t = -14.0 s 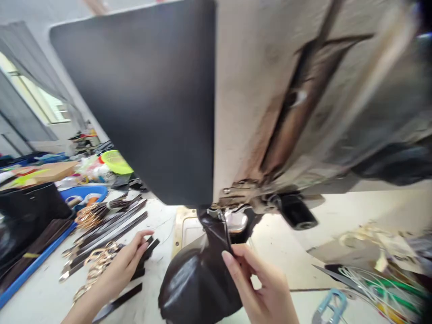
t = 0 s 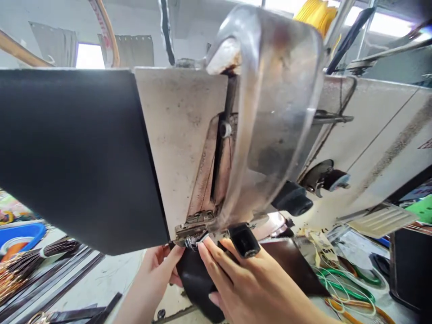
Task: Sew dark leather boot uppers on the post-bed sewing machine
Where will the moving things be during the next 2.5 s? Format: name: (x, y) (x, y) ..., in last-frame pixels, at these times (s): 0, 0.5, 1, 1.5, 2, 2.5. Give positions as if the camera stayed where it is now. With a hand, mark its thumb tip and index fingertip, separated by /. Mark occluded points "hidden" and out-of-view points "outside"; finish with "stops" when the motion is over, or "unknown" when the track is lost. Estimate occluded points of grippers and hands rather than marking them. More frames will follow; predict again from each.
left hand: (191, 243)/(185, 249) (189, 240)/(185, 261) (189, 239)/(187, 251) (191, 241)/(184, 252) (191, 245)/(191, 260) (189, 258)/(192, 261)
right hand: (210, 269)/(201, 248) (201, 262)/(196, 241) (210, 279)/(214, 268) (219, 284)/(196, 256) (212, 287)/(199, 252) (244, 291)/(212, 259)

